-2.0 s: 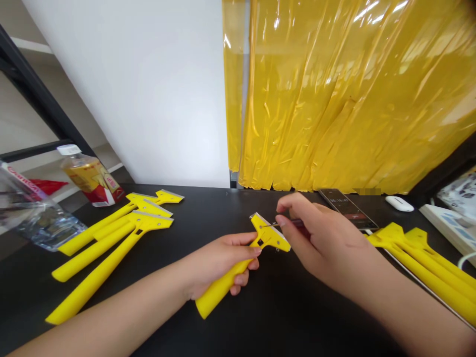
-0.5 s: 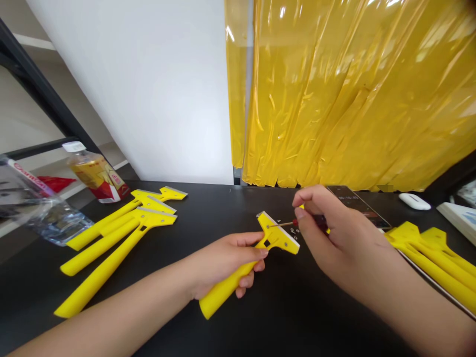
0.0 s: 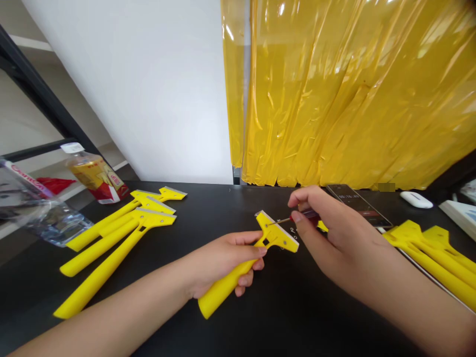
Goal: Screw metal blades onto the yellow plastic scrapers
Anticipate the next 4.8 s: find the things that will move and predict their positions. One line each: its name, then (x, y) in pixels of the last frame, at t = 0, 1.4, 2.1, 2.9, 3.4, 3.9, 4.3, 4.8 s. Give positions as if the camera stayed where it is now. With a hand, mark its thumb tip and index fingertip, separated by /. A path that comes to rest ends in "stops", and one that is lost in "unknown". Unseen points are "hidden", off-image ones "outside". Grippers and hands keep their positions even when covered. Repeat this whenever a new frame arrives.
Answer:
small red-handled screwdriver: (300, 216) hidden hidden hidden hidden (397, 211) (304, 217) (303, 220)
yellow plastic scraper: (245, 263) (251, 230) (253, 230) hidden hidden hidden hidden hidden
yellow plastic scraper: (119, 256) (119, 256) (119, 256) (119, 256) (121, 244) (219, 239) (235, 261) (235, 259)
metal blade with yellow clamp plate: (279, 231) (271, 219) (315, 210) hidden hidden hidden hidden hidden
metal blade with yellow clamp plate: (157, 216) (157, 216) (157, 216) (157, 216) (156, 217) (254, 209) (270, 225) (268, 224)
left hand: (274, 251)/(273, 249) (249, 236)/(258, 216) (248, 241)/(257, 215) (256, 257)/(258, 219) (147, 240)/(146, 219) (238, 239)/(234, 219) (266, 238)/(257, 251) (265, 236)/(255, 250)
right hand: (297, 216)/(292, 211) (270, 229)/(294, 245) (316, 215)/(337, 226) unknown

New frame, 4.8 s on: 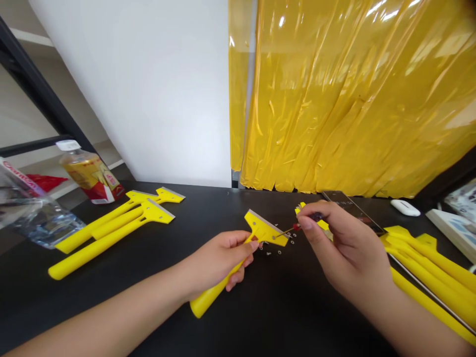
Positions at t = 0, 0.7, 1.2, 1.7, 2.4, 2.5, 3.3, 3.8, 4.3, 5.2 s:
small red-handled screwdriver: (301, 225) (303, 228) (305, 235) (304, 239) (305, 231) (306, 230) (303, 229) (307, 223) (292, 230) (299, 224)
left hand: (263, 240)/(253, 254) (266, 242)/(254, 257) (267, 247)/(255, 261) (267, 246)/(256, 259) (264, 237)/(261, 245) (265, 238)/(262, 243) (265, 238)/(261, 245) (267, 239)/(265, 248) stops
right hand: (300, 222)/(298, 220) (296, 228)/(325, 246) (307, 228)/(334, 255) (303, 236)/(312, 249) (308, 227)/(301, 218) (307, 227)/(301, 218) (306, 229)/(299, 217) (310, 224)/(307, 217) (300, 232)/(294, 227) (304, 225)/(300, 219)

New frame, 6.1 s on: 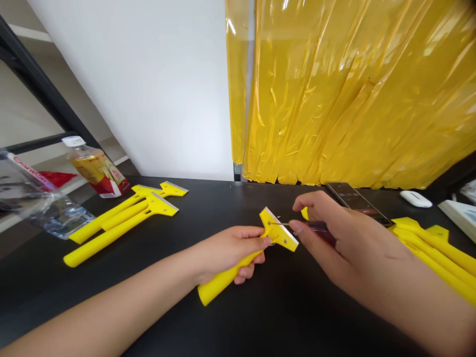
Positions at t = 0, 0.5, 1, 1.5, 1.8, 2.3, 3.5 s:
small red-handled screwdriver: (305, 226) (297, 224) (297, 216) (299, 218) (296, 218) (327, 203) hidden
yellow plastic scraper: (245, 258) (243, 257) (242, 257) (243, 257) (243, 257) (232, 254) (248, 226)
metal blade with yellow clamp plate: (280, 228) (280, 227) (278, 228) (280, 228) (279, 228) (266, 217) (316, 210)
left hand: (276, 238)/(270, 249) (274, 237)/(272, 245) (275, 239)/(271, 246) (275, 239)/(271, 246) (275, 239)/(271, 246) (263, 230)/(258, 242) (246, 239)/(269, 227)
right hand: (301, 224)/(295, 214) (300, 222)/(299, 220) (301, 216)/(297, 208) (302, 217)/(296, 209) (300, 218)/(297, 211) (323, 205)/(316, 201) (320, 217)/(334, 228)

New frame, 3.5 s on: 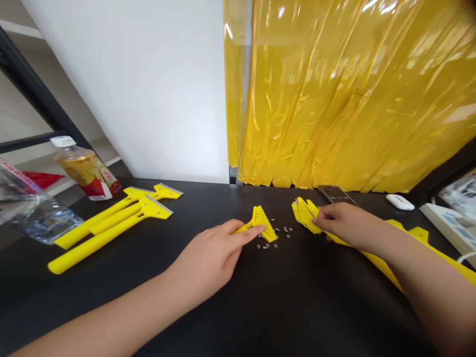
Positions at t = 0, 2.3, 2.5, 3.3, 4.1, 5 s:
small red-handled screwdriver: hidden hidden hidden (299, 215) (300, 226) (299, 230)
yellow plastic scraper: (111, 233) (155, 245) (213, 254) (235, 256) stops
metal blade with yellow clamp plate: (157, 206) (188, 199) (249, 205) (262, 216) (267, 220) (266, 221)
left hand: (242, 243)/(265, 230) (186, 219)/(184, 205) (243, 222)/(240, 214) (262, 237)/(257, 221) (263, 244)/(263, 231) (264, 244)/(267, 236)

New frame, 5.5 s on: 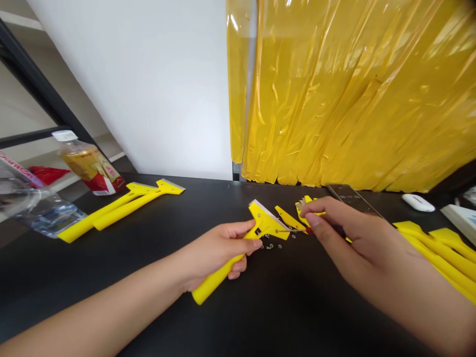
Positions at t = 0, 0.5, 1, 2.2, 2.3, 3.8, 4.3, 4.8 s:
small red-handled screwdriver: (308, 231) (306, 227) (305, 229) (299, 222) (299, 222) (305, 233) (281, 210) (273, 209)
metal blade with yellow clamp plate: (270, 219) (270, 219) (270, 219) (273, 223) (273, 223) (279, 230) (275, 227) (272, 228)
left hand: (266, 243)/(271, 235) (267, 243)/(272, 234) (268, 243)/(272, 236) (270, 248)/(277, 237) (270, 248)/(276, 237) (271, 254)/(272, 237) (272, 253)/(272, 244) (270, 250)/(264, 247)
right hand: (309, 223)/(302, 216) (311, 223)/(300, 211) (313, 225)/(305, 214) (305, 223)/(301, 216) (305, 223)/(301, 215) (302, 235)/(293, 225) (290, 204)/(286, 205) (280, 197)/(275, 195)

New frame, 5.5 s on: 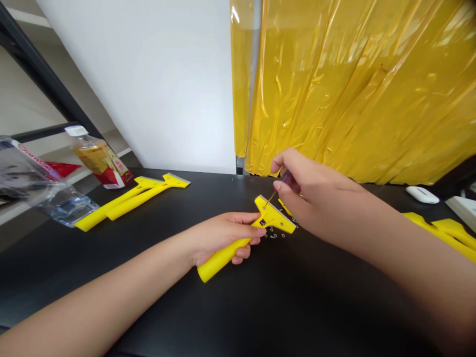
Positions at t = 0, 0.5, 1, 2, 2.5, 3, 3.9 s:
small red-handled screwdriver: (278, 187) (274, 196) (291, 186) (332, 183) (347, 182) (303, 202) (316, 189)
yellow plastic scraper: (240, 241) (241, 241) (238, 245) (253, 221) (252, 223) (251, 228) (288, 217)
metal blade with yellow clamp plate: (276, 213) (277, 215) (276, 214) (316, 196) (322, 206) hidden hidden
left hand: (273, 234)/(266, 232) (272, 235)/(266, 232) (270, 236)/(273, 230) (251, 232)/(275, 218) (245, 237)/(276, 229) (247, 238)/(279, 233) (303, 203)/(293, 164)
right hand: (282, 182)/(277, 178) (280, 181)/(270, 178) (298, 163)/(298, 180) (313, 207)/(331, 218) (333, 189)/(327, 191) (315, 199)/(309, 198) (318, 185)/(320, 190)

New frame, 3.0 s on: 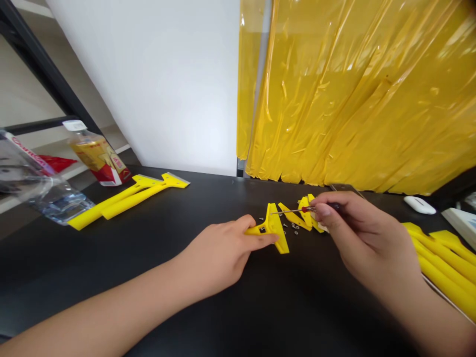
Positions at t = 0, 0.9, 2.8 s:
small red-handled screwdriver: (306, 209) (319, 196) (433, 184)
yellow plastic scraper: (251, 233) (291, 225) hidden
yellow plastic scraper: (143, 195) (143, 195) (227, 243)
left hand: (247, 244)/(279, 240) (308, 211)/(298, 171) (248, 216)/(243, 212)
right hand: (319, 207)/(312, 206) (321, 193)/(322, 197) (410, 190)/(392, 190)

